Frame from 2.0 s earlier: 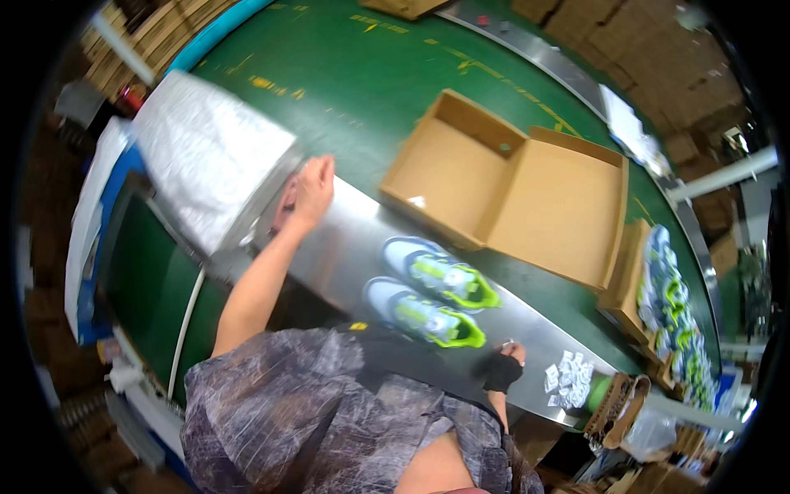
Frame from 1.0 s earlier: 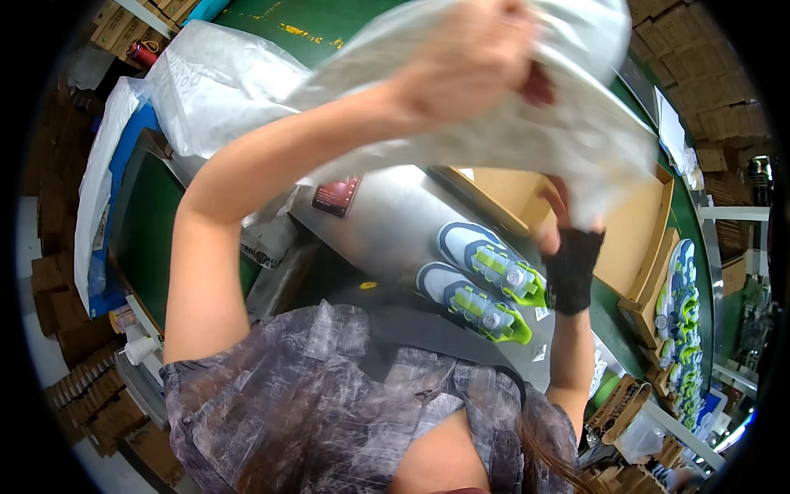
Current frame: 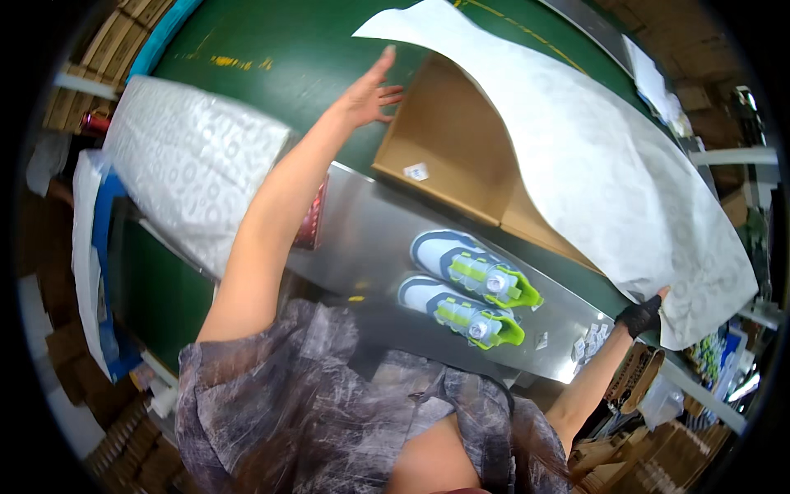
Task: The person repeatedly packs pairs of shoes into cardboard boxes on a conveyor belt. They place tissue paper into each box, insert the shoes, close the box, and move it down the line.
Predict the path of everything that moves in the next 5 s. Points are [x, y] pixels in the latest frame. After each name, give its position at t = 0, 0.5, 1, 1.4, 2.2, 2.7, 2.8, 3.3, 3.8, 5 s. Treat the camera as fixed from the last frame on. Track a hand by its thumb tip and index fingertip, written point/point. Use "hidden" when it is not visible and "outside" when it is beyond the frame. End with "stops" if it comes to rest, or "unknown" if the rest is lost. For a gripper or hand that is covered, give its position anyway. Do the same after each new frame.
brown cardboard shoe box: [475, 167] [475, 167] [475, 167] [475, 167] [475, 167] [475, 167] [475, 167] [475, 167] [516, 82] [388, 187]
blue and lime sneaker: [475, 269] [475, 269] [475, 269] [475, 269] [475, 269] [475, 269] [475, 269] [483, 250] [467, 97] hidden
white patterned tissue sheet: [580, 167] [612, 180] [570, 158] [507, 118] [509, 108] [513, 121] [514, 121] [524, 107] [524, 107] hidden
left hand: [389, 54]/[385, 81] [534, 86]/[469, 58] [420, 85]/[418, 82] [407, 156]/[406, 146] [455, 180]/[458, 174] [480, 168]/[477, 154] [471, 171]/[465, 154] [480, 275]/[499, 229] [459, 68]/[467, 87] [404, 157]/[427, 155]
right hand: [668, 286]/[656, 284] [679, 296]/[669, 301] [648, 279]/[638, 272] [479, 342]/[495, 320] [478, 136]/[483, 131] [579, 184]/[589, 166] [595, 211]/[602, 198] [549, 284]/[535, 278] [567, 173]/[568, 172] [540, 254]/[535, 217]

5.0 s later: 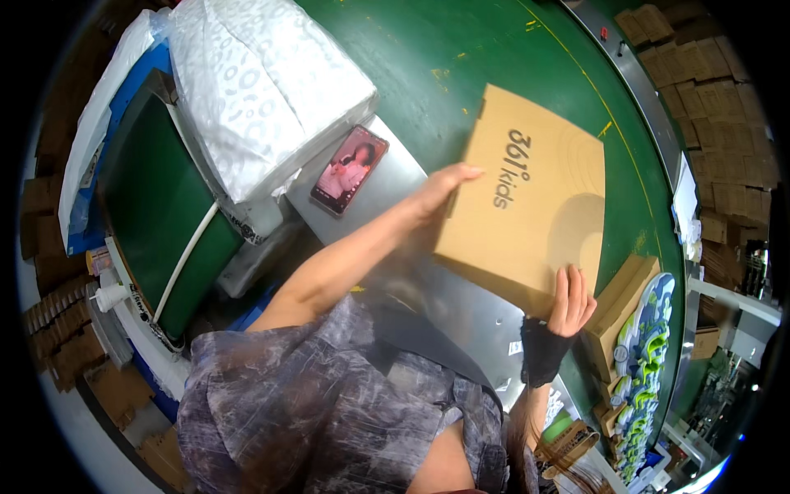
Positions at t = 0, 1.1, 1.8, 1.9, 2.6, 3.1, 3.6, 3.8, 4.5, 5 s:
brown cardboard shoe box: [528, 198] [193, 275] hidden hidden hidden hidden hidden hidden hidden hidden
brown cardboard shoe box: [617, 315] [617, 315] [617, 315] [617, 315] [617, 315] [608, 282] [569, 253] stops
blue and lime sneaker: [642, 324] [642, 324] [644, 324] [640, 331] [434, 308] stops
blue and lime sneaker: hidden [651, 354] [633, 363] [626, 377] [477, 280] stops
white patterned tissue sheet: hidden hidden hidden hidden hidden hidden hidden [262, 89] [241, 90] [547, 180]
small white desiccant packet: hidden [496, 319] [441, 278] [452, 270] [501, 259] [584, 304] [516, 230] stops
left hand: [476, 168]/[490, 175] [505, 323]/[502, 322] [444, 273]/[446, 274] [456, 263]/[457, 264] [508, 253]/[504, 250] [583, 303]/[588, 295] [515, 223]/[516, 211] [363, 118]/[368, 110] [191, 34]/[195, 45] [675, 252]/[668, 224]
right hand: [551, 302]/[564, 270] [489, 323]/[494, 319] [644, 339]/[650, 340] [643, 358]/[645, 358] [560, 318]/[565, 313] [589, 349]/[612, 345] [503, 371]/[511, 369] [506, 354]/[513, 351] [547, 366]/[561, 362] [591, 245]/[598, 243]

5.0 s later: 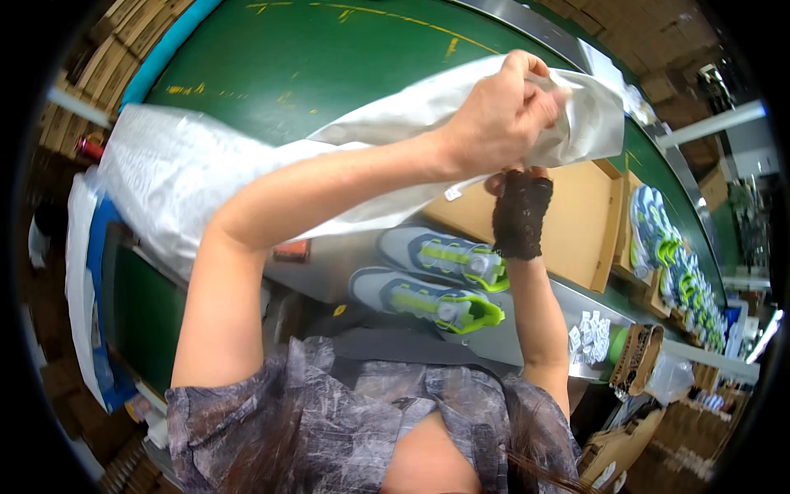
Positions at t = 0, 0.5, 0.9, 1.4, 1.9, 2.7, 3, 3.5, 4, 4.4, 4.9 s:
brown cardboard shoe box: [549, 222] [549, 222] [549, 222] [549, 222] [549, 222] [549, 222] [549, 222] [549, 222] [516, 153] [455, 134] [442, 125]
blue and lime sneaker: [426, 301] [426, 301] [426, 301] [415, 279] [464, 148] hidden hidden hidden hidden hidden hidden
blue and lime sneaker: [444, 257] [444, 257] [444, 257] [444, 257] [444, 257] [444, 257] [446, 246] [442, 111] [483, 156] hidden hidden
white patterned tissue sheet: [432, 136] [516, 188] [515, 188] [509, 171] [512, 153] [476, 151] [476, 151] [476, 151] [476, 151] hidden hidden
left hand: [562, 105]/[546, 90] [419, 159]/[426, 123] [379, 140]/[377, 145] [375, 120]/[369, 121] [441, 88]/[440, 93] [431, 204]/[440, 158] [422, 262]/[434, 210] [434, 100]/[433, 119] [466, 158]/[467, 171] [410, 142]/[402, 150] [360, 98]/[394, 110]
right hand: [508, 161]/[516, 156] [652, 289]/[645, 290] [551, 306]/[564, 295] [468, 317]/[478, 311] [466, 164]/[460, 168] [545, 299]/[543, 300] [493, 290]/[489, 286] [476, 279]/[481, 264] [515, 238]/[526, 235] [488, 233]/[479, 199] [554, 197]/[574, 148]

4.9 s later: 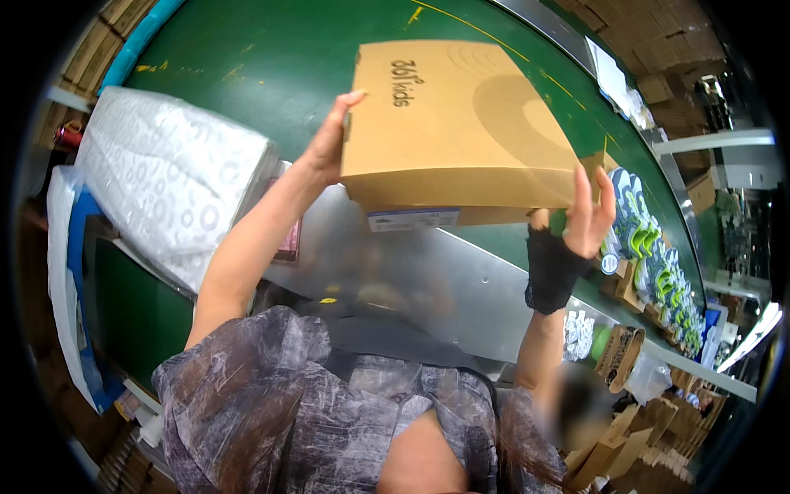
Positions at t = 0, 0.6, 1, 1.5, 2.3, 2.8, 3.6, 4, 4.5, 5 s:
brown cardboard shoe box: [454, 133] [106, 289] [132, 364] hidden hidden hidden hidden hidden hidden hidden
brown cardboard shoe box: [599, 173] [599, 173] [599, 173] [599, 173] [599, 173] [610, 229] [525, 201] [518, 188] [487, 168] [562, 135]
blue and lime sneaker: [620, 220] [620, 220] [620, 220] [606, 203] [430, 295] [436, 301] stops
blue and lime sneaker: [639, 221] [639, 221] [639, 221] [631, 214] [454, 254] [436, 256] stops
white patterned tissue sheet: hidden hidden hidden hidden hidden hidden hidden hidden [163, 174] [482, 90]
small white desiccant packet: hidden [465, 284] [381, 248] [342, 252] hidden hidden [383, 125] [387, 130] [387, 130] hidden
left hand: [362, 89]/[394, 102] [109, 326]/[135, 299] [408, 231]/[424, 248] [383, 276]/[388, 254] [468, 208]/[479, 205] [461, 227]/[463, 228] [421, 173]/[427, 156] [238, 158]/[234, 150] [130, 171]/[134, 176] [549, 120]/[537, 111]
right hand: [555, 211]/[583, 169] [480, 286]/[475, 272] [434, 271]/[436, 250] [599, 236]/[615, 221] [480, 316]/[480, 300] [557, 240]/[572, 222] [534, 279]/[521, 279] [469, 233]/[472, 209] [413, 215]/[410, 205] [512, 151]/[512, 128]

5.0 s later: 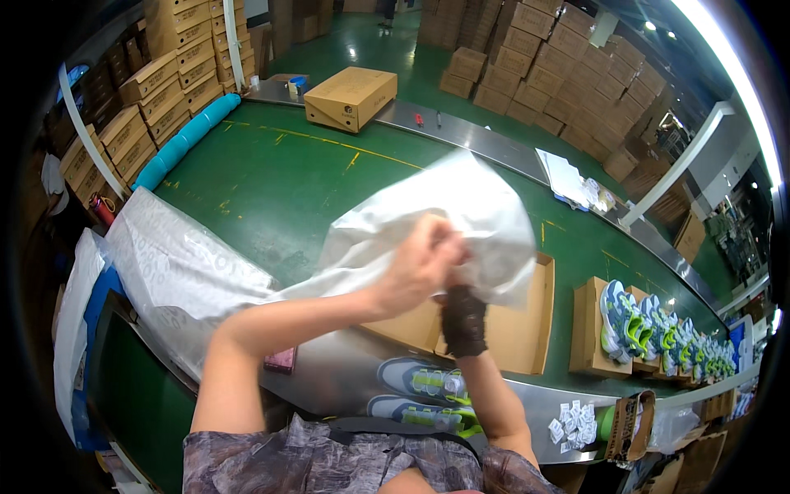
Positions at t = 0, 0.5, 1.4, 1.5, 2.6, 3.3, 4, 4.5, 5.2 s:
brown cardboard shoe box: [488, 315] [488, 315] [488, 315] [488, 315] [488, 315] [488, 315] [408, 269] [401, 265] [145, 357]
blue and lime sneaker: [423, 415] [423, 415] [424, 370] [436, 347] hidden hidden hidden hidden hidden
blue and lime sneaker: [423, 379] [423, 379] [423, 379] [423, 379] [423, 379] [400, 257] hidden hidden hidden
white patterned tissue sheet: [413, 235] [445, 302] [458, 290] [457, 290] [444, 271] [444, 271] hidden hidden hidden
left hand: [453, 244]/[450, 240] [370, 326]/[372, 292] [343, 264]/[342, 264] [341, 261]/[340, 261] [417, 337]/[421, 302] [397, 243]/[399, 253] [374, 277]/[366, 274] [364, 244]/[383, 258] [138, 373]/[160, 371]
right hand: [451, 276]/[452, 257] [587, 346]/[587, 344] [475, 380]/[479, 380] [483, 363]/[483, 365] [494, 395]/[495, 392] [450, 380]/[451, 366] [452, 352]/[441, 323] [477, 317]/[470, 276] [440, 421]/[446, 406]

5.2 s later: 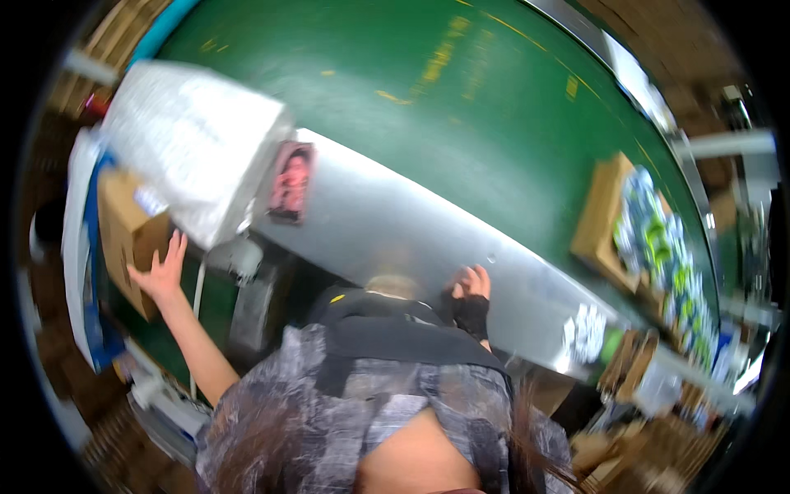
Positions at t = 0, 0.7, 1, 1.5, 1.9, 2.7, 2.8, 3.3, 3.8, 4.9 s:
brown cardboard shoe box: [602, 222] [602, 222] [602, 222] [602, 222] [602, 222] [627, 199] [625, 183] [574, 156] stops
blue and lime sneaker: [634, 222] [634, 222] [634, 222] [634, 204] [578, 216] [446, 282] stops
blue and lime sneaker: [654, 228] [654, 228] [654, 228] [653, 225] [612, 213] [461, 243] stops
white patterned tissue sheet: hidden hidden hidden hidden hidden hidden hidden [205, 129] [185, 142] hidden
small white desiccant packet: hidden hidden [504, 274] [441, 239] [417, 182] [472, 176] [500, 165] [453, 164] stops
small white desiccant packet: hidden hidden hidden [550, 244] [550, 244] [550, 244] [550, 244] [489, 217] hidden hidden
left hand: [132, 258]/[159, 246] [463, 240]/[465, 239] [508, 274]/[505, 267] [483, 253]/[482, 262] [461, 199]/[466, 203] [510, 193]/[504, 190] [541, 190]/[538, 179] [408, 127]/[406, 117] [210, 167]/[200, 171] [542, 54]/[541, 4]
right hand: [457, 284]/[467, 267] [557, 315]/[561, 310] [541, 299]/[536, 288] [620, 229]/[638, 221] [576, 269]/[595, 259] [583, 230]/[611, 220] [595, 234]/[619, 222] [489, 223]/[498, 221] [526, 235]/[526, 234] [548, 100]/[540, 100]

